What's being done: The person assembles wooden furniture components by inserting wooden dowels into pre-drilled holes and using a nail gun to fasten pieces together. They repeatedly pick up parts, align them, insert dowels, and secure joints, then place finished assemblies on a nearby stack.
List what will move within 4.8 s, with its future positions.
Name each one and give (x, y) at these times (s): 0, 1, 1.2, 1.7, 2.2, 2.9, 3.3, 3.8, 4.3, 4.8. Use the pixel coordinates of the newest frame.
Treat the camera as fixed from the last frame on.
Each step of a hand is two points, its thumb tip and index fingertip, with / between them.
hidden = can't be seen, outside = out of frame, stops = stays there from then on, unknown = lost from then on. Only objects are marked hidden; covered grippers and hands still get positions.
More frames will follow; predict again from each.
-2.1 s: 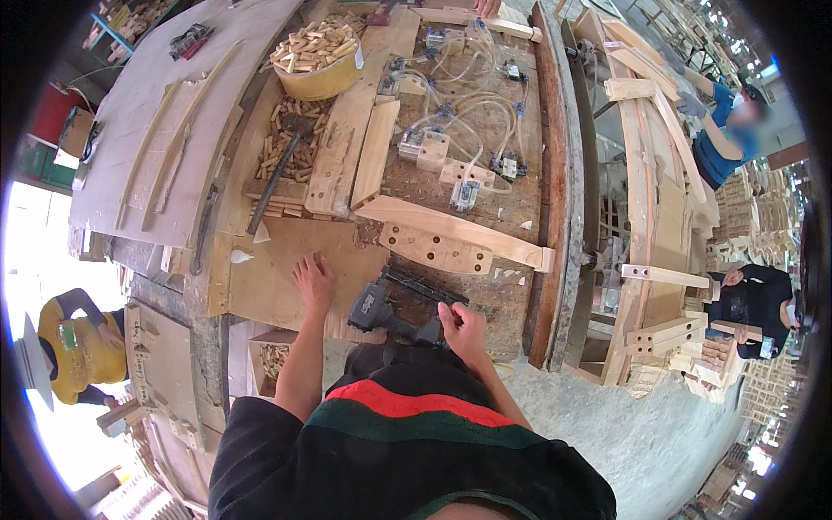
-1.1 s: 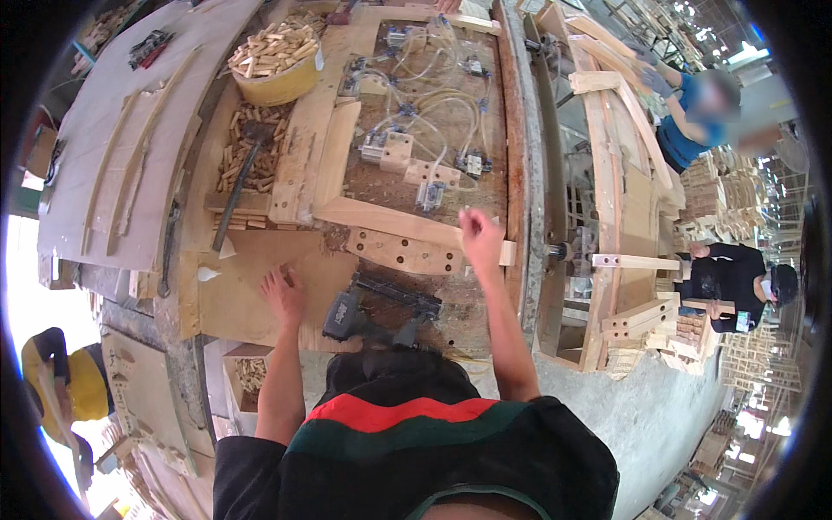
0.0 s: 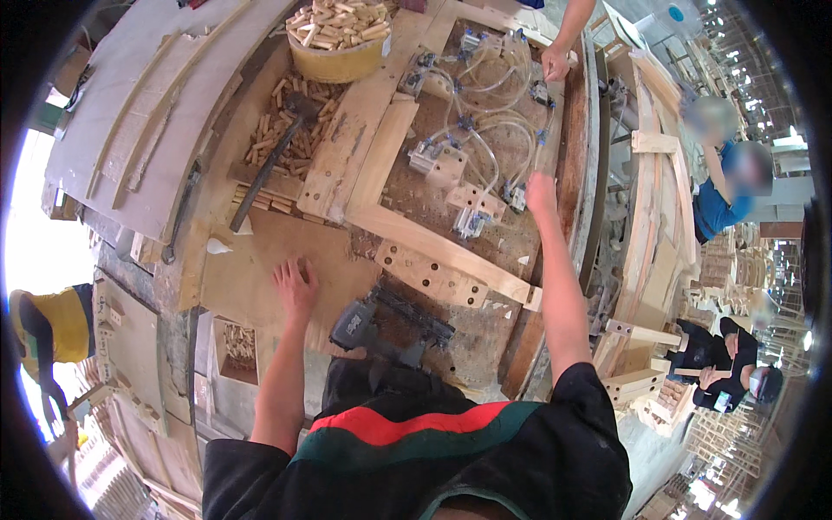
black rubber mallet: (274, 153) (274, 153) (274, 153) (274, 153) (274, 153) (274, 153) (279, 144) (511, 194) (458, 234) (505, 202)
left hand: (307, 267)/(298, 259) (303, 271)/(294, 262) (303, 270)/(294, 261) (301, 270)/(292, 263) (300, 270)/(290, 260) (296, 276)/(285, 265) (256, 198)/(244, 195) (395, 338)/(394, 307) (310, 270)/(290, 261) (317, 282)/(298, 273)
right hand: (528, 183)/(531, 185) (522, 176)/(526, 180) (520, 183)/(523, 184) (520, 187)/(523, 184) (521, 185)/(521, 185) (521, 193)/(522, 186) (413, 236)/(417, 237) (485, 221)/(469, 233) (452, 284)/(458, 292) (483, 242)/(469, 258)

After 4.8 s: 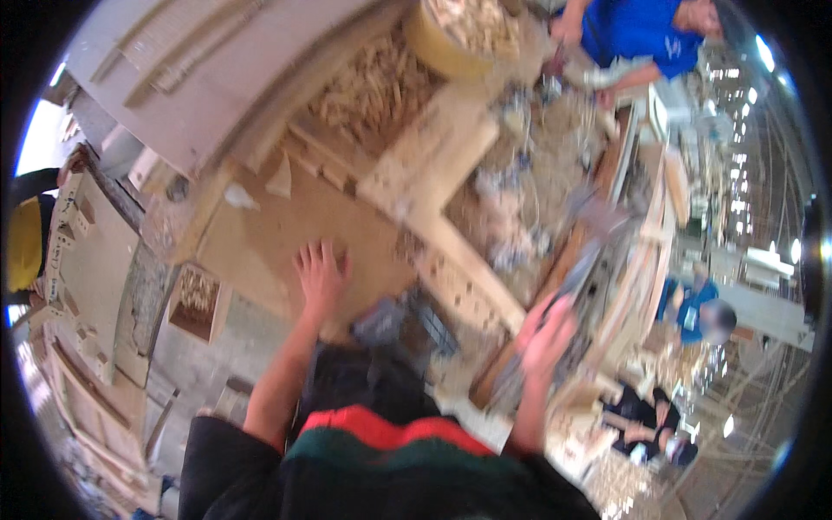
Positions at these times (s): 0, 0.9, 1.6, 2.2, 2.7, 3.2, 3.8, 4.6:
black rubber mallet: (581, 260) (479, 185) (310, 209) (304, 221) stops
gray pneumatic nail gun: (400, 322) (400, 322) (414, 320) (481, 243) (481, 246) (486, 243) (487, 278) (395, 312)
left hand: (345, 254)/(327, 239) (414, 181)/(427, 184) (316, 213)/(305, 205) (485, 312)/(468, 244) (482, 307)/(466, 246) (485, 304)/(469, 242) (472, 328)/(463, 274) (368, 300)/(362, 287)
right hand: (563, 289)/(536, 292) (461, 200)/(447, 215) (409, 345)/(430, 319) (472, 261)/(466, 245) (471, 263)/(465, 248) (475, 257)/(468, 241) (471, 295)/(469, 285) (411, 322)/(425, 315)

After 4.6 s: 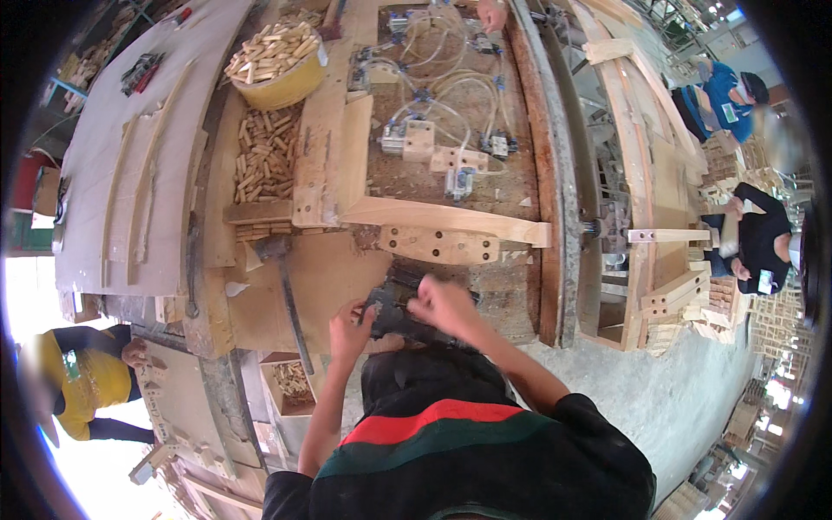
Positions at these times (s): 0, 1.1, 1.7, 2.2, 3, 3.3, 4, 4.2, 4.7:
L-shaped wooden assembly: (413, 213) (415, 213) (412, 210) (394, 205) (107, 246) (138, 215) hidden hidden hidden
left hand: (372, 310)/(363, 302) (419, 215)/(414, 209) (435, 193)/(418, 207) (432, 196)/(426, 205) (240, 339)/(236, 339) (332, 294)/(333, 290) (459, 316)/(472, 310) (457, 323)/(470, 319) (464, 333)/(471, 327)
right hand: (415, 308)/(427, 294) (437, 277)/(449, 270) (507, 284)/(514, 282) (523, 243)/(529, 204) (167, 197)/(160, 161) (291, 213)/(301, 198) (668, 294)/(667, 278) (674, 276)/(679, 253) (648, 244)/(657, 225)

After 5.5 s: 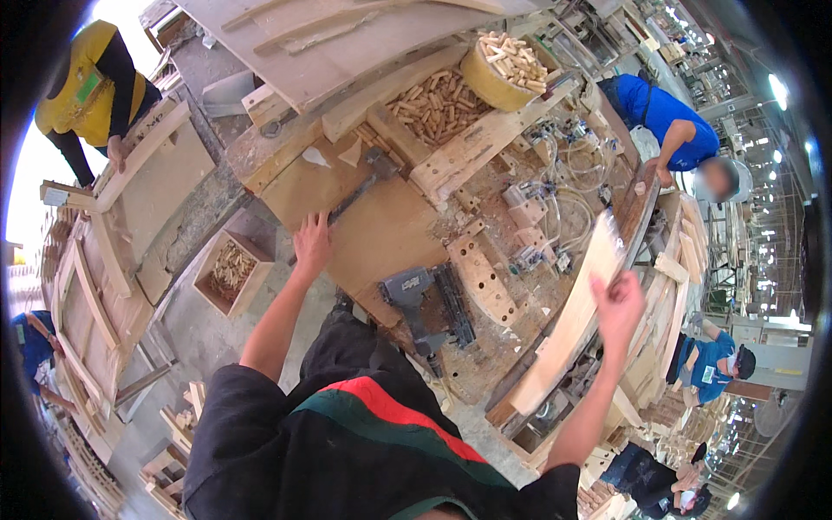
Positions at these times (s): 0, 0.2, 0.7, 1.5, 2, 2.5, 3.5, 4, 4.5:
long curved wooden rail: (572, 318) (516, 255) (352, 244) (334, 265) (330, 264) (329, 264) (330, 262) (338, 251) (345, 237)
small wooden dowel: hidden hidden hidden (469, 111) (400, 215) (398, 219) (392, 223) (391, 221) (374, 214)
small wooden dowel: hidden hidden hidden hidden hidden hidden (525, 75) (411, 208) (388, 204)
left hand: (334, 230)/(325, 211) (327, 214)/(312, 200) (353, 255)/(360, 226) (371, 251)/(368, 229) (377, 244)/(367, 223) (374, 243)/(364, 224) (375, 245)/(364, 228) (373, 243)/(363, 224) (367, 235)/(353, 216)
right hand: (596, 282)/(607, 281) (586, 185)/(592, 191) (398, 193)/(412, 212) (463, 111)/(468, 112) (402, 209)/(408, 210) (395, 216)/(404, 216) (523, 72)/(530, 72) (419, 204)/(419, 202) (393, 208)/(392, 204)

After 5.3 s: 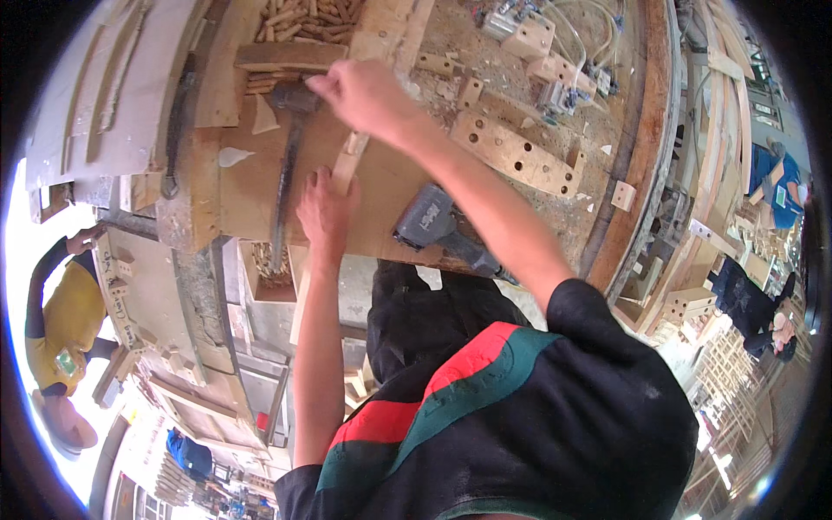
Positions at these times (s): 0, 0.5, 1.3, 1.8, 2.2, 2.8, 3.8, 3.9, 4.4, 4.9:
black rubber mallet: (289, 153) (278, 156) (444, 127) (420, 169) (449, 107) (420, 172) (327, 116) (315, 112) (288, 127) (288, 127)
long curved wooden rail: (325, 224) (328, 233) (330, 240) (327, 243) (329, 244) (322, 253) (287, 271) (276, 279) (255, 311) (393, 211)
small wooden dowel: (352, 146) (356, 143) (362, 140) (359, 144) (357, 147) (355, 153) hidden hidden hidden (397, 162)
small wooden dowel: (358, 135) (362, 132) (369, 127) (366, 130) (364, 133) hidden hidden hidden hidden (393, 120)
left hand: (354, 180)/(327, 174) (362, 180)/(336, 164) (358, 180)/(339, 168) (358, 182)/(336, 171) (358, 185)/(337, 173) (351, 185)/(330, 171) (305, 253)/(286, 238) (285, 273)/(259, 258) (215, 318)/(214, 247) (398, 197)/(345, 92)
right hand: (309, 87)/(336, 96) (278, 133)/(295, 130) (424, 107)/(424, 119) (395, 138)/(405, 152) (419, 87)/(420, 96) (395, 149)/(410, 163) (312, 107)/(322, 70) (302, 111)/(319, 71) (572, 165)/(575, 153) (679, 293)/(690, 281)

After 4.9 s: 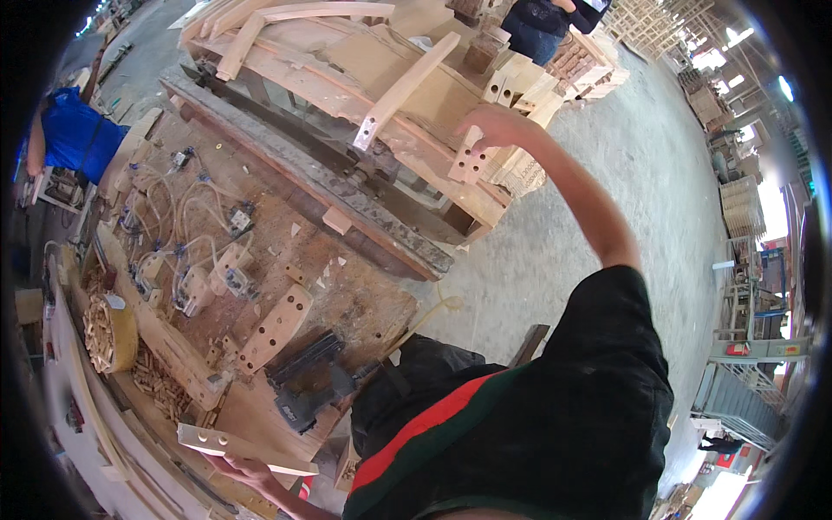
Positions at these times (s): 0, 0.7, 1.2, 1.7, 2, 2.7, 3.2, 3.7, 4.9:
long curved wooden rail: (244, 451) (304, 444) (282, 436) (238, 467) (218, 461) (201, 435) (232, 463) (225, 465) (202, 350)
short mitered wooden rail: (477, 140) (442, 126) (453, 6) (181, 344) (178, 386) (149, 414) (182, 435) (181, 448) (106, 329)
small wooden dowel: (221, 441) hidden hidden (212, 426) (201, 430) (177, 413) (203, 446) hidden hidden
small wooden dowel: (202, 437) hidden hidden (194, 432) (185, 429) (162, 408) (194, 441) (188, 450) hidden
left hand: (222, 457)/(191, 442) (273, 439)/(266, 438) (265, 406)/(259, 407) (231, 452)/(223, 437) (220, 454)/(206, 437) (204, 435)/(196, 426) (249, 450)/(190, 453) (242, 458)/(183, 455) (171, 371)/(178, 363)
right hand: (472, 149)/(460, 132) (461, 125)/(447, 110) outside (228, 377)/(172, 328) (218, 393)/(156, 382) (194, 411)/(123, 421) (217, 434)/(171, 443) (206, 441)/(167, 456) (266, 354)/(215, 306)

